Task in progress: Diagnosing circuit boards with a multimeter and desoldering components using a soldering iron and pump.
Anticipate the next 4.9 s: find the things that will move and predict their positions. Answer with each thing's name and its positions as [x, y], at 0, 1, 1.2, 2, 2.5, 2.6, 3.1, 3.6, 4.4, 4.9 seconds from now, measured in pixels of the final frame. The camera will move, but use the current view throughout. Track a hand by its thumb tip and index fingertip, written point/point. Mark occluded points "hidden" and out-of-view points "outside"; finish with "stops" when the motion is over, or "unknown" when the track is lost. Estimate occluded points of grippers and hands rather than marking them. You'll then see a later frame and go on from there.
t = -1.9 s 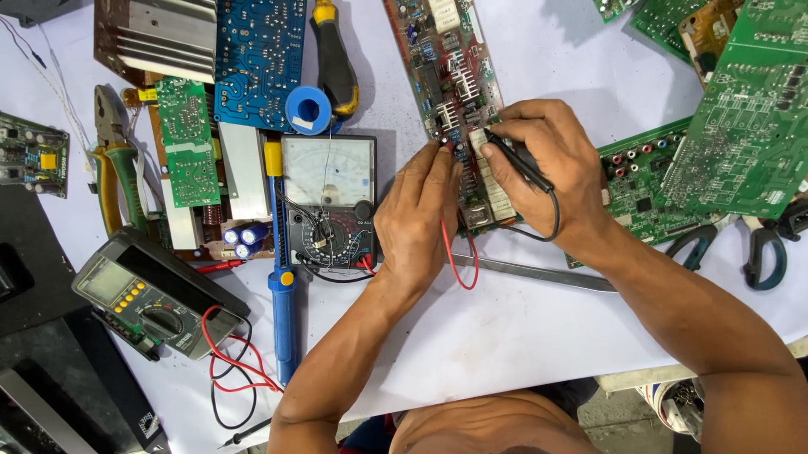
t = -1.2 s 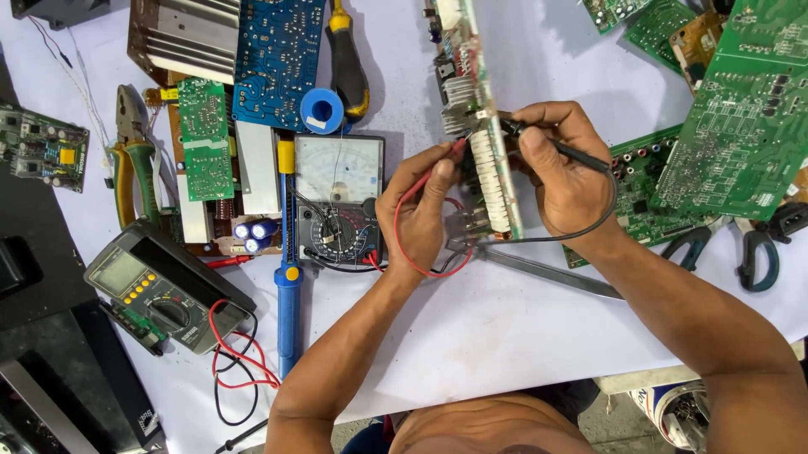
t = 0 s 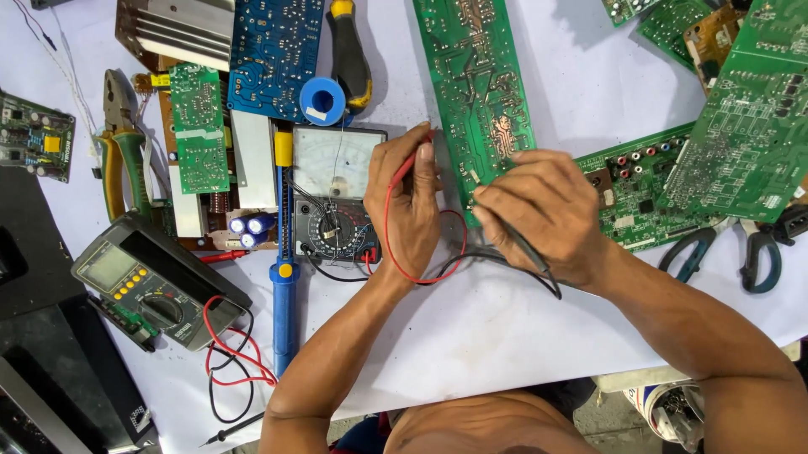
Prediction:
long circuit board with white connectors: [477, 88] [465, 95] [465, 95] [465, 95] [465, 95] [465, 95] [474, 105] [487, 78] [467, 92] [454, 100]
red multimeter probe: [405, 166] [425, 160] [425, 163] [429, 177] [429, 195] [435, 218] [446, 265] [469, 252] [419, 278] [419, 278]
black multimeter probe: [518, 240] [530, 177] [533, 179] [555, 167] [527, 205] [540, 212] [548, 183] [576, 157] [560, 179] [569, 181]
left hand: [422, 146]/[426, 126] [442, 155]/[446, 147] [435, 155]/[442, 152] [449, 166]/[453, 156] [445, 162]/[454, 154] [455, 176]/[462, 167] [487, 212]/[501, 190] [501, 226]/[503, 200] [187, 101]/[195, 79] outside/[1, 131]
right hand: [472, 211]/[475, 196] [484, 167]/[488, 156] [487, 167]/[491, 158] [501, 161]/[504, 144] [494, 185]/[498, 173] [506, 180]/[498, 162] [493, 191]/[489, 149] [528, 181]/[508, 131] [518, 166]/[505, 126] [524, 166]/[512, 129]

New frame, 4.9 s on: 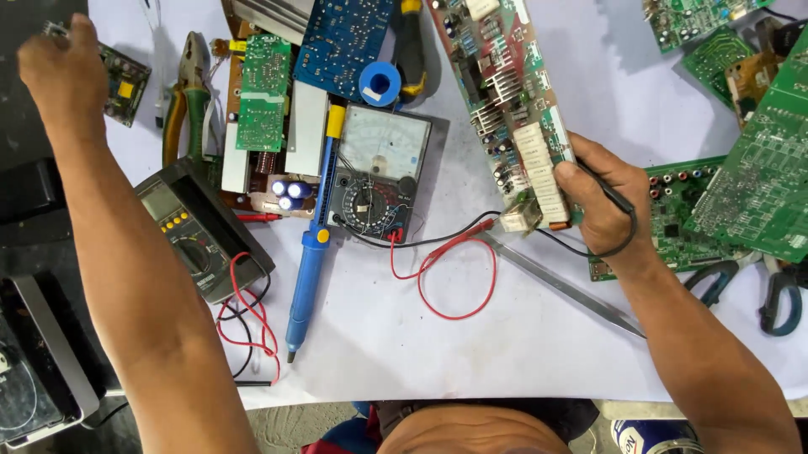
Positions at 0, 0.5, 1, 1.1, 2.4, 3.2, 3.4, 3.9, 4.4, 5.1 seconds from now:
long circuit board with white connectors: [502, 101] [413, 130] [253, 112] [249, 114] [262, 104] stops
small green circuit board with heatsinks: [111, 78] [92, 75] [15, 68] [48, 70] [554, 88] [496, 132] [492, 132] [488, 130] [488, 130] [513, 122]
red multimeter probe: [467, 236] [467, 236] [467, 236] [467, 236] [497, 206] [451, 166] [458, 178] [461, 183] [458, 185] [402, 156]
black multimeter probe: [606, 188] [585, 193] [360, 128] [340, 125] [570, 237] [581, 189] [564, 193] [544, 193] [542, 192] [562, 201]
left hand: [81, 15]/[81, 72] [123, 74]/[61, 82] [9, 11]/[4, 24] [69, 32]/outside [502, 223]/[527, 168] [472, 161]/[479, 141] [471, 179]/[474, 165] [478, 178]/[482, 168] [478, 178]/[482, 169] [404, 154]/[412, 142]
right hand: [564, 168]/[555, 133] [538, 190]/[512, 163] [315, 130]/[285, 126] [315, 127]/[298, 78] [502, 214]/[505, 197] [542, 171]/[536, 150] [528, 175]/[535, 156] [507, 181]/[511, 175] [507, 181]/[507, 170] [525, 182]/[529, 175]

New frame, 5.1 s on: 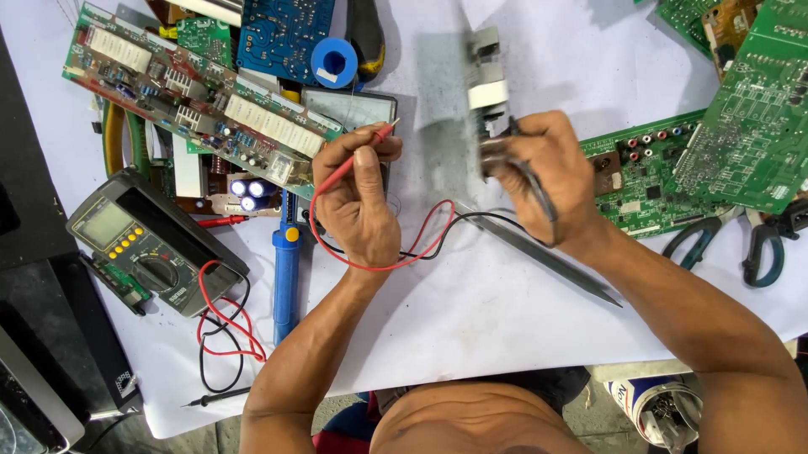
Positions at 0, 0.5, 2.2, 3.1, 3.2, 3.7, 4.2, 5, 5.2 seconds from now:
small green circuit board with heatsinks: [477, 101] [488, 80] [460, 108] stops
red multimeter probe: [361, 153] [457, 194] [428, 213] stops
black multimeter probe: [533, 183] [564, 135] [530, 153] stops
blue desoldering pump: [287, 232] [287, 232] [287, 232] [328, 307] [339, 317] [465, 316] [335, 199] [275, 199] [429, 241]
orange soldering iron: hidden hidden hidden [779, 130] [764, 142] [487, 268] [737, 111] [615, 140] [623, 142]
left hand: [362, 150]/[369, 137] [483, 192]/[480, 179] [383, 222]/[396, 198] [357, 343]/[355, 336] [365, 347]/[361, 345] [460, 331]/[441, 313] [345, 212]/[308, 176] [313, 204]/[272, 186] [424, 262]/[401, 252]
right hand: [495, 165]/[499, 156] [519, 140]/[530, 107] unknown

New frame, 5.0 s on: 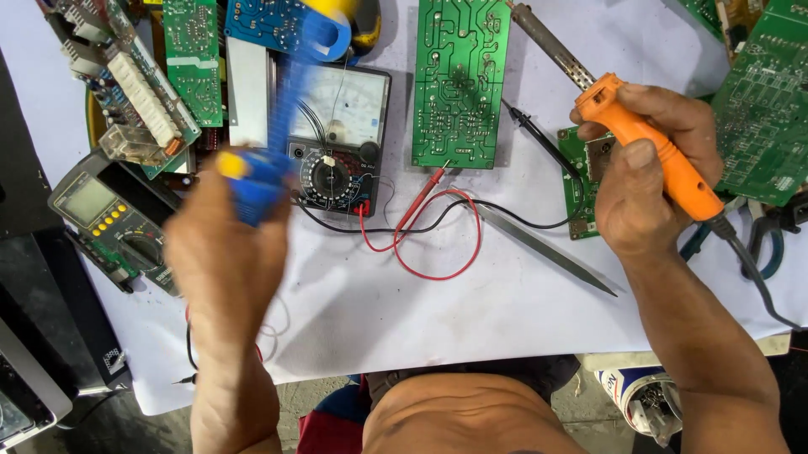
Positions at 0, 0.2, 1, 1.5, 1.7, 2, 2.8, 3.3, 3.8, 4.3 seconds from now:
blue desoldering pump: [259, 170] [417, 220] [287, 57] [271, 61] [221, 92] [470, 239] [210, 98] [266, 49] [272, 40] [460, 247]
orange soldering iron: [616, 113] [623, 115] [558, 164] [569, 165] [714, 115] [591, 137] [536, 167] [535, 170] [537, 168] [717, 115]
left hand: [297, 177]/[254, 156] [413, 241]/[390, 230] [231, 100]/outside [225, 111]/[293, 27] [322, 112]/[276, 42] [457, 259]/[452, 237] [134, 147]/[220, 28] [254, 100]/[273, 9] [273, 84]/[291, 10] [448, 262]/[447, 227]
right hand: [637, 146]/[633, 98] [662, 161]/[645, 101] [563, 159]/[550, 149] [578, 162]/[563, 147] [746, 178]/[731, 107] [646, 185]/[605, 120] [537, 163]/[530, 150] [536, 168]/[529, 159] [538, 165]/[529, 154] [706, 219]/[670, 116]

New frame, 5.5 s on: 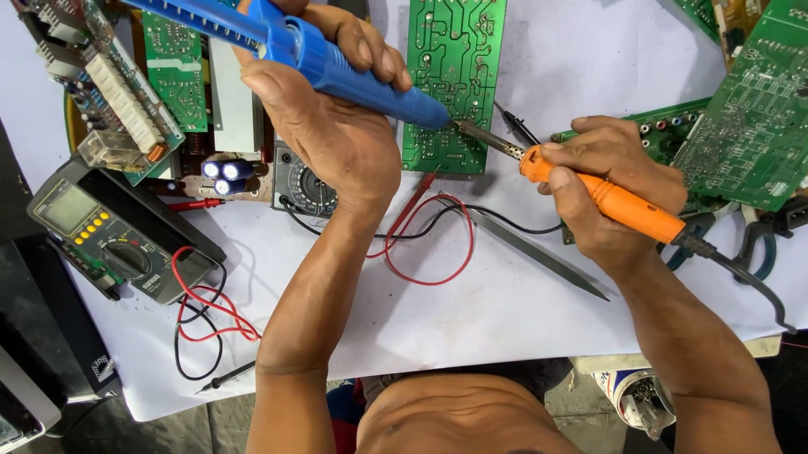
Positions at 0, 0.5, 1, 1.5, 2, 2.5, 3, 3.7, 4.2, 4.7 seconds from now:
blue desoldering pump: [284, 44] [467, 250] [432, 232] [290, 36] [306, 31] [470, 265] [433, 257] [304, 40] [316, 33] [460, 255]
orange soldering iron: [555, 173] [741, 127] [709, 122] [550, 175] [552, 174] [787, 121] [668, 158] [566, 182] [560, 179] [747, 159]
left hand: [265, 87]/[297, 6] [462, 267]/[458, 232] [442, 256]/[447, 227] [233, 54]/[338, 30] [275, 61]/outside [465, 294]/[467, 254] [421, 275]/[434, 252] [256, 65]/outside [281, 59]/outside [461, 271]/[455, 234]
right hand: [557, 165]/[552, 157] [713, 226]/[680, 127] [697, 156]/[704, 113] [548, 172]/[547, 158] [548, 172]/[545, 158] [731, 235]/[713, 161] [691, 172]/[694, 132] [570, 178]/[566, 159] [561, 175]/[558, 164] [719, 254]/[707, 141]

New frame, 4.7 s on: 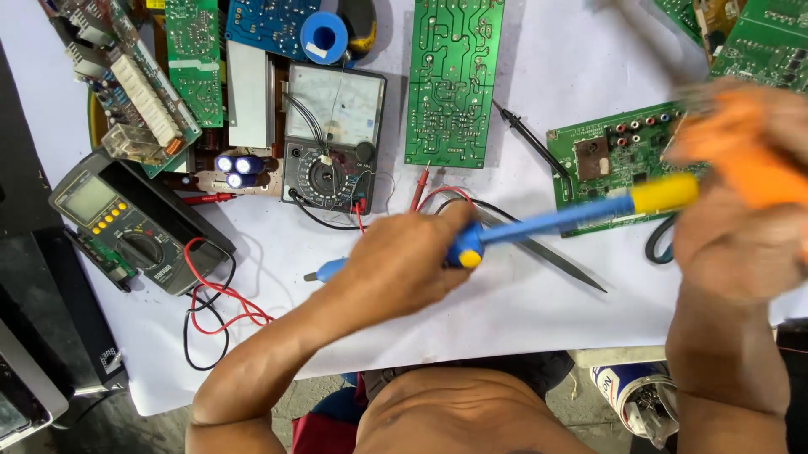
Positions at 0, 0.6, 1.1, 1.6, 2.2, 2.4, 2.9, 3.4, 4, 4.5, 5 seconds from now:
blue desoldering pump: [467, 242] [390, 277] [353, 136] [356, 17] [470, 247] [469, 272] [352, 118] [279, 56] [346, 39] [404, 124] [482, 247]
orange soldering iron: [732, 136] [481, 237] [555, 187] [551, 186] [751, 140] [503, 214] [568, 171] [553, 177] [554, 180] [648, 152] [790, 110]
left hand: [467, 257]/[462, 222] [491, 272]/[489, 259] [417, 150]/[403, 97] [310, 40]/outside [471, 262]/[467, 228] [489, 280]/[489, 259] [382, 154]/[398, 115] [229, 72]/[306, 19] [329, 84]/[371, 11] [448, 145]/[416, 103] [471, 268]/[479, 233]
right hand: [709, 223]/[696, 123] [501, 278]/[478, 227] [553, 184]/[555, 177] [546, 181]/[547, 172] [713, 221]/[704, 140] [533, 266]/[515, 196] [573, 165]/[578, 146] [548, 178]/[552, 159] [549, 177]/[553, 163] unknown

